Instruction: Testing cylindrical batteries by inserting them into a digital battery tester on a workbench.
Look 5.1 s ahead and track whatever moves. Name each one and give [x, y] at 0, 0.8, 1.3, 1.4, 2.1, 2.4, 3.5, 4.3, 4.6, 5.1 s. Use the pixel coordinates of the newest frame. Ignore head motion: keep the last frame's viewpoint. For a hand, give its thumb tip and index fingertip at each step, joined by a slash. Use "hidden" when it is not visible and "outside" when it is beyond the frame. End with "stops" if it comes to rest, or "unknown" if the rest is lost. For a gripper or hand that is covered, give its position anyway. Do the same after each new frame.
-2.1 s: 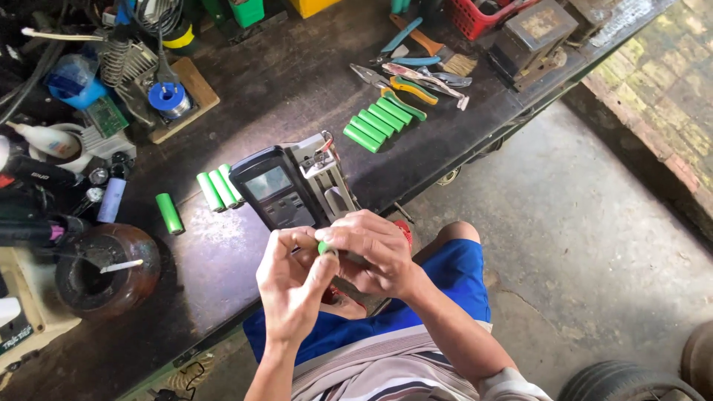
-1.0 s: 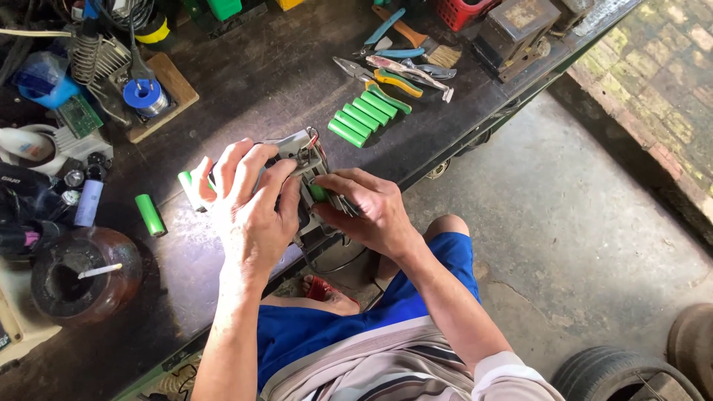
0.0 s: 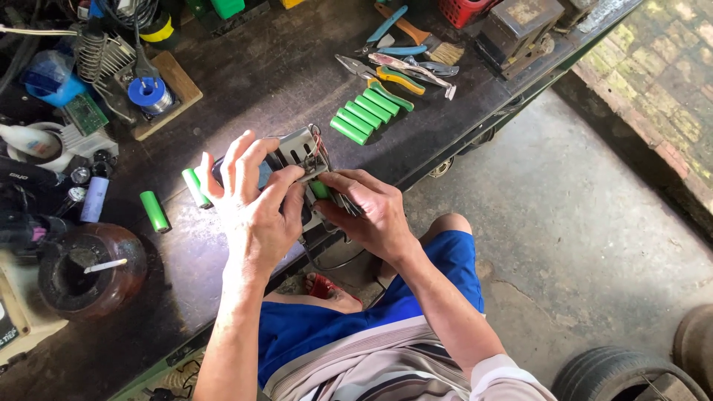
green cylindrical battery: [320, 190] [321, 193] [320, 193] [320, 193] [321, 190] [325, 192] [342, 138] stops
green cylindrical battery: [213, 174] [213, 174] [213, 174] [213, 174] [213, 174] [213, 174] [219, 179] [328, 232] [328, 190] [321, 185]
left hand: [300, 176]/[301, 176] [263, 214]/[204, 160] [265, 215]/[208, 159] [268, 215]/[209, 160] [295, 181]/[306, 184] [298, 178]/[300, 181] [238, 209]/[218, 164] [329, 241]/[324, 240] [297, 193]/[290, 188] [300, 174]/[300, 170]
right hand: [318, 201]/[320, 176] [313, 212]/[322, 183] [312, 212]/[321, 186] [313, 211]/[321, 186] [314, 206]/[325, 184] [313, 200]/[325, 185] [381, 158]/[381, 155] [328, 244]/[332, 226] [324, 196]/[330, 177] [315, 198]/[319, 173]

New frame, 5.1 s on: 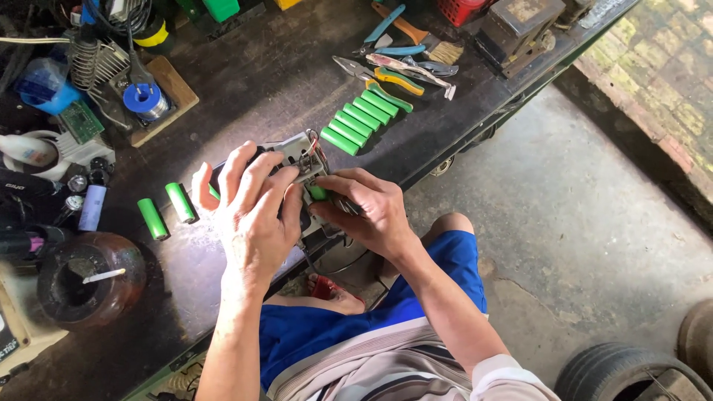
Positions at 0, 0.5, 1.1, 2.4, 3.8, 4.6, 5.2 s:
green cylindrical battery: [317, 192] [320, 193] [320, 192] [319, 194] [315, 195] [333, 192] [334, 147]
left hand: [297, 180]/[296, 176] [302, 181]/[302, 181] [304, 185]/[302, 178] [260, 214]/[220, 159] [293, 184]/[297, 187] [285, 175]/[289, 176] [213, 206]/[198, 175]
right hand: [312, 204]/[316, 179] [315, 205]/[320, 182] [315, 206]/[322, 178] [311, 216]/[319, 190] [308, 207]/[317, 186] [319, 201]/[326, 187] [333, 151]/[332, 138]

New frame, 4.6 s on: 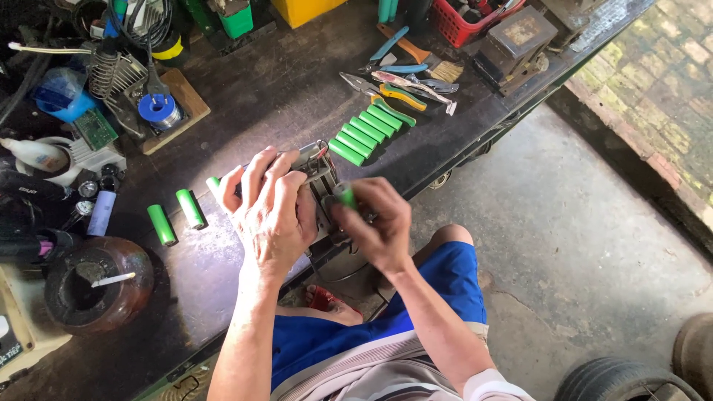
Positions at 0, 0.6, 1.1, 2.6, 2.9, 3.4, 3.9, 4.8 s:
green cylindrical battery: [344, 198] [342, 157] [349, 156] stops
green cylindrical battery: [216, 188] [220, 192] [171, 205] [336, 197] [337, 196] [338, 194] [336, 197] [334, 201]
left hand: [299, 181]/[304, 182] [227, 210]/[214, 181] [189, 201]/[170, 195] [312, 191]/[316, 187] [317, 192]/[322, 189] [318, 197]/[318, 173] [281, 211]/[255, 162] [313, 189]/[315, 186]
right hand: [331, 207]/[338, 193] [341, 160]/[341, 148] [381, 191]/[379, 192] [331, 207]/[334, 191] [333, 207]/[334, 191] [333, 209]/[338, 186] [327, 220]/[336, 198] [327, 218]/[339, 193]

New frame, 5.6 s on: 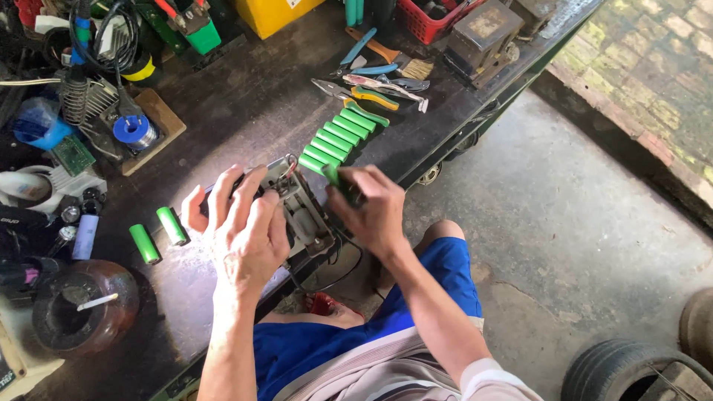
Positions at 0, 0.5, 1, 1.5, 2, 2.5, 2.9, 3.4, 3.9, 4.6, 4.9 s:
green cylindrical battery: [336, 179] [308, 170] stops
green cylindrical battery: [172, 226] [172, 226] [218, 267] [272, 315] [309, 245] [292, 215] [296, 219] [299, 215] [296, 214] [296, 217] [294, 222]
green cylindrical battery: [145, 244] [145, 244] [204, 281] [264, 319] [264, 284] [244, 239] [258, 240] [263, 236] [269, 239] [253, 262] [226, 295]
digital battery tester with metal cell holder: [272, 213] [256, 217] stops
left hand: [272, 199]/[277, 201] [150, 232]/[144, 217] [175, 220]/[153, 212] [288, 324]/[280, 280] [307, 278]/[282, 233] [257, 217]/[265, 208] [268, 213]/[270, 200] [273, 208]/[276, 200] [273, 212]/[279, 205] [261, 226]/[257, 210] [245, 266]/[199, 250]
right hand: [329, 189]/[335, 175] [310, 171]/[314, 166] [347, 176]/[348, 178] [319, 320]/[288, 314] [312, 259]/[312, 238] [293, 225]/[291, 202] [296, 229]/[293, 208] [297, 226]/[297, 205] [296, 227]/[294, 203] [298, 232]/[304, 212] [289, 240]/[297, 215]

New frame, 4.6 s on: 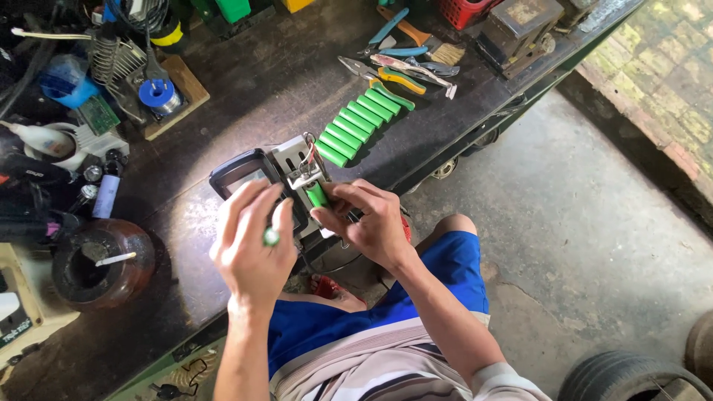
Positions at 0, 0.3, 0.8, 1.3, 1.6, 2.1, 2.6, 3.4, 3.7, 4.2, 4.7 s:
green cylindrical battery: [316, 195] [314, 199] [309, 200] [309, 200] [312, 198] [320, 193] [332, 155] [320, 158] [320, 158] hidden hidden
green cylindrical battery: [271, 236] [240, 267] [249, 262] [220, 270] [233, 259] [255, 239] [277, 219] [296, 274] [304, 268] [307, 209] [298, 202]
digital battery tester with metal cell holder: [277, 193] [277, 193] [270, 194] [266, 196] [270, 195] [274, 187] [268, 199] [263, 201] stops
left hand: [282, 201]/[279, 184] [261, 240]/[217, 220] [264, 247]/[226, 214] [247, 234]/[208, 223] [286, 191]/[282, 180] [283, 190]/[297, 185] [276, 193]/[277, 191] [290, 271]/[288, 238] [291, 262]/[297, 242] [276, 219]/[268, 207] [277, 185]/[276, 181]
right hand: [316, 211]/[324, 191] [307, 217]/[317, 193] [303, 218]/[311, 197] [301, 216]/[312, 195] [306, 209]/[316, 189] [316, 203]/[321, 183] [334, 172]/[339, 158] [338, 225]/[341, 221] [322, 289]/[324, 265] [305, 213]/[308, 198] [299, 213]/[299, 194]

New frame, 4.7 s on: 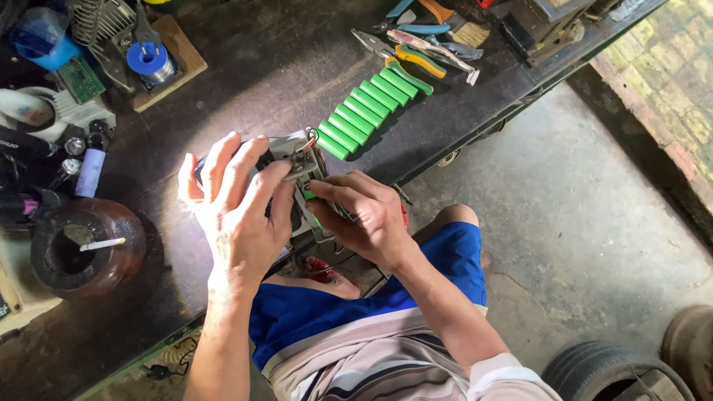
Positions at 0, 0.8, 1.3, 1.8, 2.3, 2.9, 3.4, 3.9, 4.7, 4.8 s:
green cylindrical battery: [310, 194] [310, 200] [314, 204] [309, 206] [304, 207] [318, 200] [319, 199] [351, 151] [333, 154] [335, 156]
digital battery tester with metal cell holder: [265, 187] [267, 192] [268, 192] [268, 193] [270, 193] [277, 190] [278, 191] [283, 193] [276, 194] [277, 194]
left hand: [286, 173]/[286, 169] [286, 188]/[290, 182] [279, 220]/[183, 174] [286, 240]/[197, 187] [285, 241]/[200, 192] [294, 180]/[297, 182] [293, 179]/[295, 186] [291, 196]/[271, 182] [282, 238]/[240, 204] [282, 239]/[237, 199]
right hand: [310, 206]/[312, 186] [313, 211]/[314, 191] [308, 221]/[320, 195] [305, 223]/[320, 200] [303, 221]/[316, 202] [310, 216]/[324, 190] [310, 209]/[321, 189] [347, 157]/[354, 151] [331, 150]/[338, 144] [337, 149]/[340, 150]

